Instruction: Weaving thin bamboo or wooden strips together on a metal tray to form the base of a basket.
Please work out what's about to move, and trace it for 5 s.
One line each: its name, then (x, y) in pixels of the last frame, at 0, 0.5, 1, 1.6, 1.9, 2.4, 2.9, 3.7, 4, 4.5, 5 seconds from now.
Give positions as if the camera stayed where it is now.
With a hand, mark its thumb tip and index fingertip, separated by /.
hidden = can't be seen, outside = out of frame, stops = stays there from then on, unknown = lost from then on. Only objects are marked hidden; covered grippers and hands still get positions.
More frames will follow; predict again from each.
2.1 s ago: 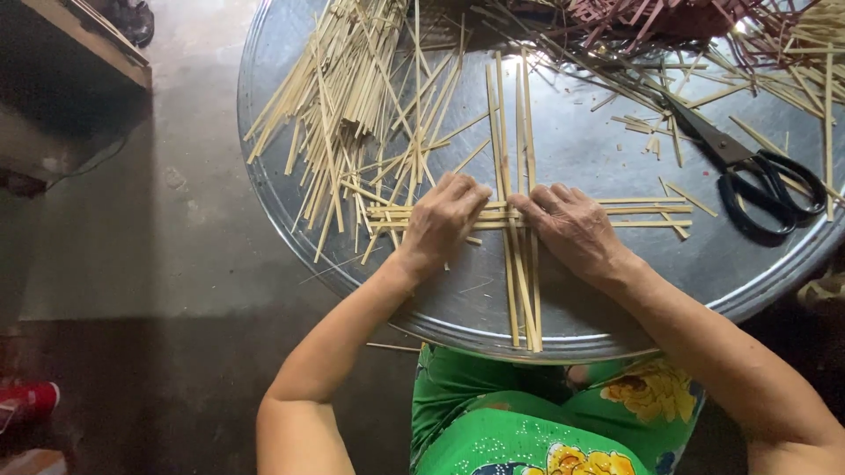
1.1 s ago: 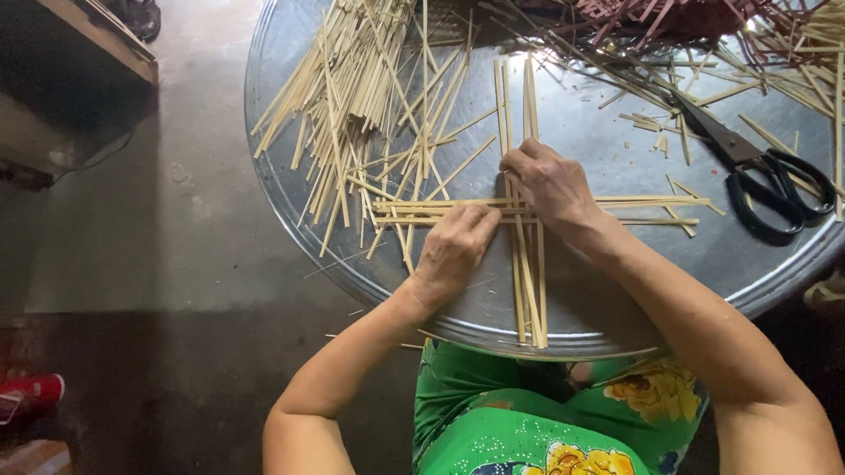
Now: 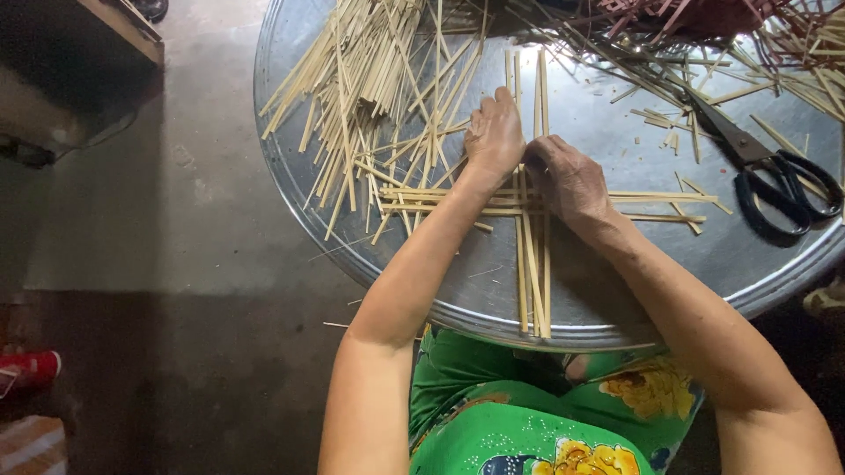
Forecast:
single thin bamboo strip: (515, 195) (515, 195) (510, 182) (508, 170) (495, 137) (456, 60) (413, 52) (541, 103) (541, 102) (554, 94) (553, 94)
left hand: (511, 129)/(506, 108) (496, 115)/(495, 97) (495, 111)/(492, 89) (492, 97)/(501, 97) (477, 11)/(476, 11) outside outside (476, 197)/(468, 187) (477, 200)/(467, 191) (467, 191)/(472, 180) (463, 182)/(478, 183)
right hand: (528, 164)/(526, 159) (525, 177)/(525, 164) (522, 173)/(524, 164) (525, 175)/(523, 162) (519, 176)/(521, 166) (518, 174)/(522, 165) (509, 157)/(508, 125) (529, 134)/(520, 133) (534, 131)/(524, 130) (548, 102)/(541, 102) (547, 106)/(539, 104)

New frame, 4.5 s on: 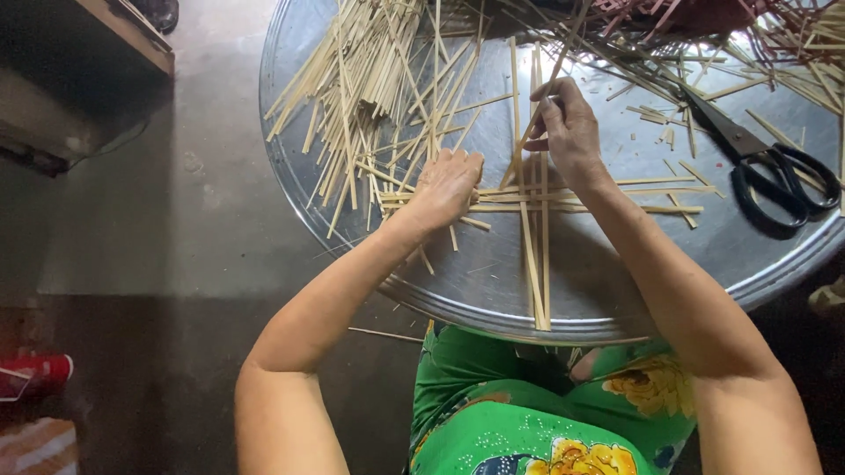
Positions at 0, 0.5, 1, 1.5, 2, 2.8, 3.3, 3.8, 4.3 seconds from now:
single thin bamboo strip: (548, 91) (548, 92) (547, 91) (532, 85) (517, 90) (524, 84) (520, 96) (529, 103) (512, 120)
left hand: (466, 189)/(471, 178) (462, 180)/(477, 181) (477, 175)/(485, 173) (476, 175)/(492, 171) (475, 186)/(479, 182) (493, 221)/(494, 228) (501, 244)/(504, 247) (496, 220)/(498, 218) (497, 251)/(501, 250)
right hand: (543, 100)/(536, 100) (542, 104)/(535, 102) (538, 99)/(533, 106) (521, 107)/(513, 111) (509, 130)/(506, 128) (536, 216)/(524, 188) stops

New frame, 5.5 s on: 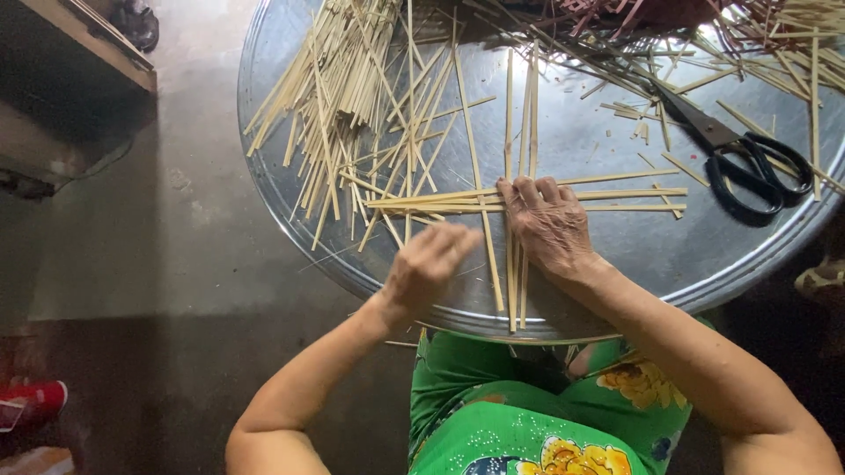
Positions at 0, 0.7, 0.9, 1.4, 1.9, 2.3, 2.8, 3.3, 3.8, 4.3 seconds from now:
single thin bamboo strip: (477, 178) (476, 177) (477, 178) (487, 178) (489, 191) (488, 195) stops
left hand: (468, 243)/(482, 235) (488, 242)/(496, 232) (489, 255)/(501, 250) (477, 245)/(490, 220) (486, 274)/(507, 265) (488, 281)/(509, 271) (480, 271)/(501, 257) (496, 268)/(507, 265) (495, 269)/(507, 266) (493, 257)/(500, 258)

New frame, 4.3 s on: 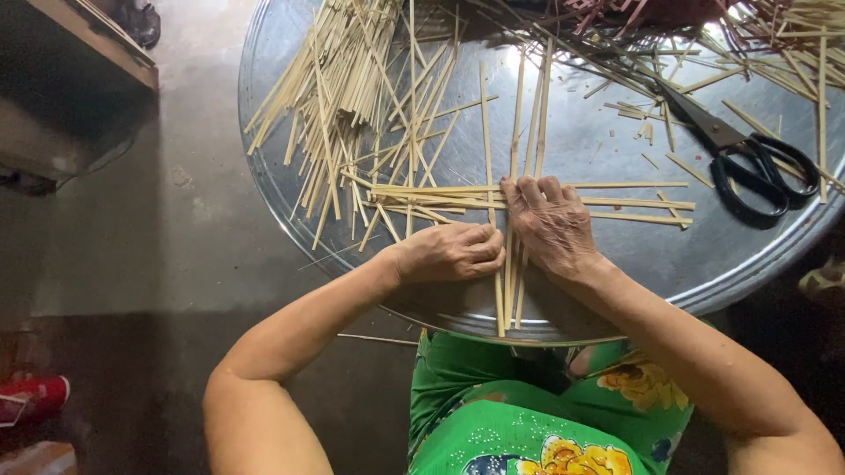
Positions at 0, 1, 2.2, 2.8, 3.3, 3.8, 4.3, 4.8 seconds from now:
left hand: (495, 257)/(503, 258) (499, 241)/(503, 226) (522, 260)/(505, 220) (522, 258)/(510, 214) (522, 250)/(505, 212) (503, 219)/(498, 196) (501, 217)/(499, 199) (495, 217)/(496, 203)
right hand: (522, 205)/(509, 186) (521, 206)/(510, 181) (511, 187)/(485, 178) (515, 186)/(500, 181) (511, 183)/(492, 178) (548, 204)/(540, 196) stops

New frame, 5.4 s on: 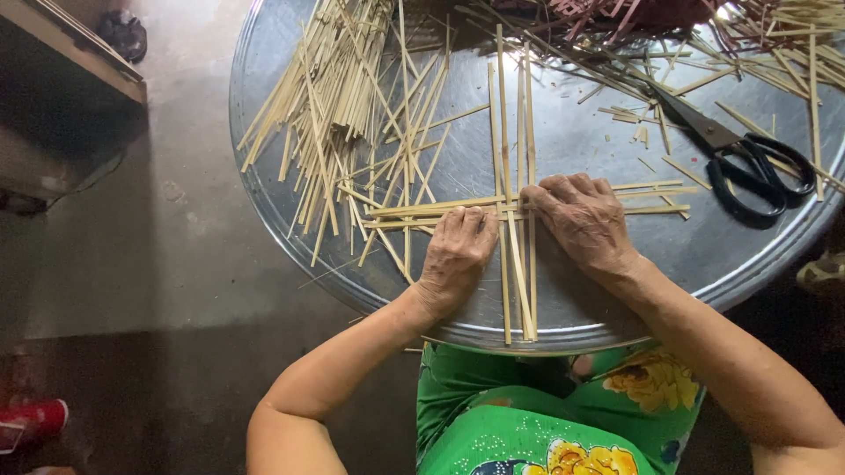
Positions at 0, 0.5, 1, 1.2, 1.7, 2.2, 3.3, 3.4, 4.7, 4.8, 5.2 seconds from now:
left hand: (490, 229)/(493, 215) (487, 228)/(499, 213) (487, 238)/(512, 228) (487, 238)/(512, 229) (491, 236)/(515, 226) (482, 225)/(518, 200) (483, 228)/(516, 199) (483, 228)/(516, 200) (516, 238)/(518, 201) (520, 247)/(518, 202) (523, 243)/(520, 200)
right hand: (534, 204)/(529, 195) (539, 203)/(521, 186) (519, 210)/(505, 188) (524, 207)/(508, 187) (533, 202)/(514, 177) (543, 201)/(535, 178) (544, 198)/(530, 173) (544, 201)/(530, 179) (534, 265)/(525, 260) (533, 264)/(524, 260) (543, 269)/(532, 263)

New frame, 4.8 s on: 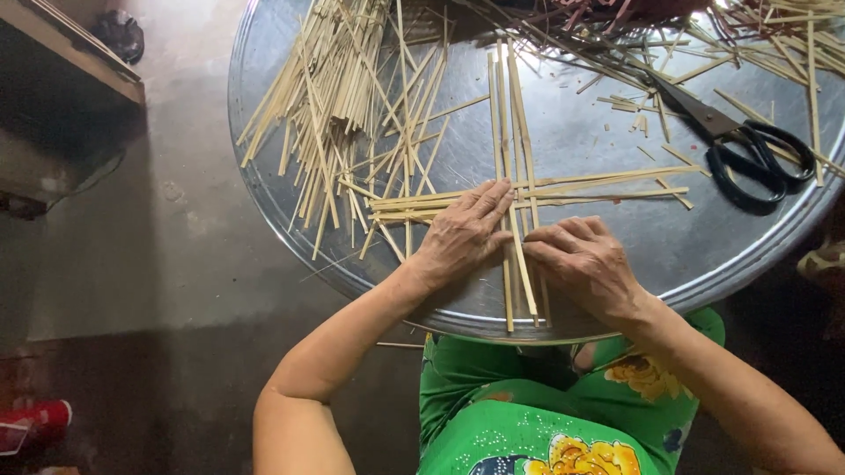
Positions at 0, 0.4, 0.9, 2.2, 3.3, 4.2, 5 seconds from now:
small bunch of bamboo strips: hidden hidden hidden hidden (351, 72) (378, 145) (398, 150)
left hand: (518, 236)/(515, 192) (521, 233)/(517, 190) (523, 239)/(515, 192) (513, 239)/(515, 214) (494, 255)/(505, 228) (518, 246)/(530, 205) (491, 216)/(470, 190)
right hand: (532, 253)/(522, 249) (541, 258)/(531, 252) (535, 262)/(525, 257) (403, 123)/(402, 119) (360, 116)/(351, 110) (424, 298)/(412, 296) (384, 201)/(404, 199)

